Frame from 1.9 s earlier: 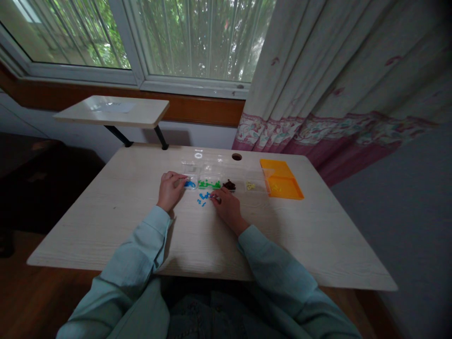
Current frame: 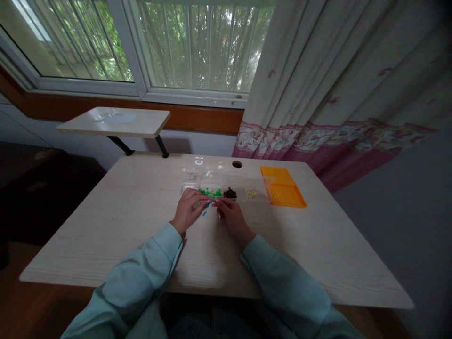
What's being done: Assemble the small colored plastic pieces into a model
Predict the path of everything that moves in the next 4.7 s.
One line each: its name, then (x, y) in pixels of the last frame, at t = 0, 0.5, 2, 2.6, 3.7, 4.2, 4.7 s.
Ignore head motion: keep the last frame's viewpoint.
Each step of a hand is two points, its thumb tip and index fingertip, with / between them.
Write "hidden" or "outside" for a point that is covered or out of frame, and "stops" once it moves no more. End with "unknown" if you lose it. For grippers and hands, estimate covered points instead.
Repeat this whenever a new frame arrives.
small blue plastic piece: (211, 201) (194, 191) hidden hidden hidden hidden hidden
small blue plastic piece: hidden hidden (212, 204) (217, 200) (213, 204) (188, 187) hidden
left hand: (208, 202)/(209, 200) (194, 191)/(193, 191) (186, 188)/(187, 187) (195, 192)/(197, 190) (211, 205)/(212, 202) (187, 187)/(186, 187) (186, 186)/(185, 187)

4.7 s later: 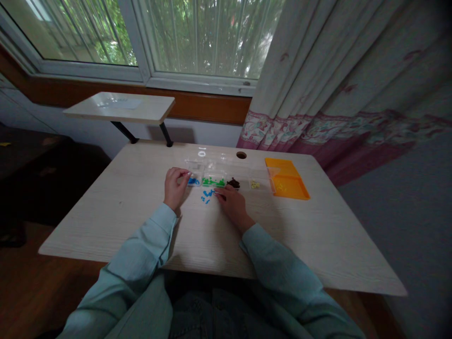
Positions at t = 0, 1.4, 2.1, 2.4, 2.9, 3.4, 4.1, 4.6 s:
small blue plastic piece: (214, 192) (217, 188) (223, 186) (223, 186) (218, 188) (215, 190) stops
left hand: (190, 174)/(189, 175) (190, 175)/(190, 173) (189, 176)/(191, 171) (191, 176)/(193, 172) (210, 191)/(212, 185) stops
right hand: (217, 195)/(215, 191) (220, 189)/(218, 191) (224, 186)/(222, 187) (224, 185)/(222, 186) (221, 189)/(219, 190) (217, 191)/(216, 193) stops

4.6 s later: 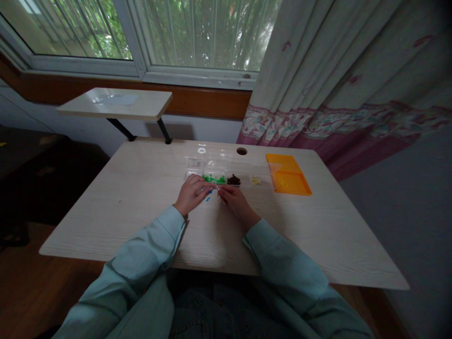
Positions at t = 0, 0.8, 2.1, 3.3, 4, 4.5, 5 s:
small blue plastic piece: hidden (209, 195) (210, 195) (217, 188) (214, 187) (190, 172) hidden
left hand: (211, 189)/(213, 186) (192, 174)/(191, 174) (190, 174)/(189, 174) (214, 192)/(217, 186) (210, 187)/(209, 185) (190, 172)/(190, 173) (190, 173)/(189, 173)
right hand: (218, 189)/(217, 196) (213, 199)/(209, 197) (213, 195)/(212, 196) (218, 189)/(216, 191) (218, 189)/(215, 191) (217, 192)/(213, 191) (212, 189)/(213, 192)

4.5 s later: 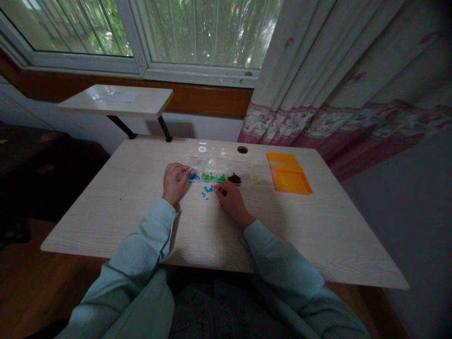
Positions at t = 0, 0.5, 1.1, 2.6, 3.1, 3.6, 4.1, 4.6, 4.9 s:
small blue plastic piece: hidden (211, 188) (213, 187) (216, 182) (213, 185) (214, 185) (198, 173) hidden hidden
left hand: (190, 170)/(190, 171) (190, 171)/(190, 171) (191, 172)/(191, 173) (211, 188)/(213, 180) (212, 189)/(213, 181) (212, 187)/(212, 184) (197, 173)/(195, 172) (191, 171)/(190, 170) (192, 173)/(190, 172)

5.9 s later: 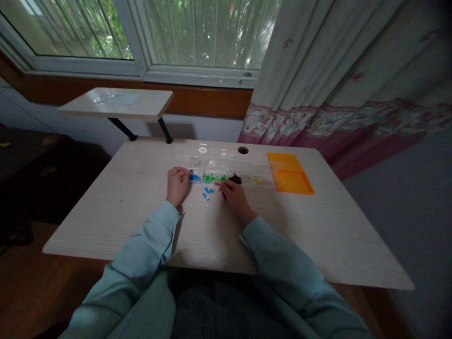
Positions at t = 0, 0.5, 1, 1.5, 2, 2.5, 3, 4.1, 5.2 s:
left hand: (189, 171)/(192, 173) (189, 171)/(192, 172) (189, 171)/(193, 171) (193, 172)/(196, 171) (210, 187)/(211, 181) (210, 188)/(212, 183) (210, 187)/(210, 185) (192, 174)/(191, 175) (192, 172)/(192, 173)
right hand: (220, 182)/(216, 187) (217, 188)/(215, 188) (217, 192)/(213, 193) (216, 188)/(216, 190) (216, 188)/(214, 187) (215, 188)/(214, 189) (215, 188)/(213, 189) (216, 187)/(213, 188) (211, 194)/(210, 196)

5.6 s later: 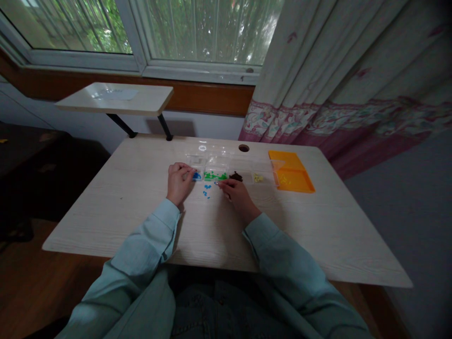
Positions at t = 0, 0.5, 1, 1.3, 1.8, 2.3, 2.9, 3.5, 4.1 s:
small blue plastic piece: (216, 183) (217, 181) (216, 183) (215, 184) (213, 184) (210, 181) (195, 174) hidden hidden
left hand: (195, 170)/(195, 171) (209, 183)/(210, 179) (211, 187)/(213, 180) (212, 187)/(213, 180) (211, 186)/(213, 182) (210, 183)/(209, 179) (194, 171)/(193, 169) (194, 173)/(193, 172) (193, 172)/(192, 173)
right hand: (218, 183)/(219, 187) (220, 184)/(220, 185) (218, 185)/(219, 187) (217, 185)/(217, 188) (216, 186)/(218, 189) (218, 182)/(215, 186) (219, 182)/(213, 186) (216, 184)/(216, 187) (213, 190)/(210, 186)

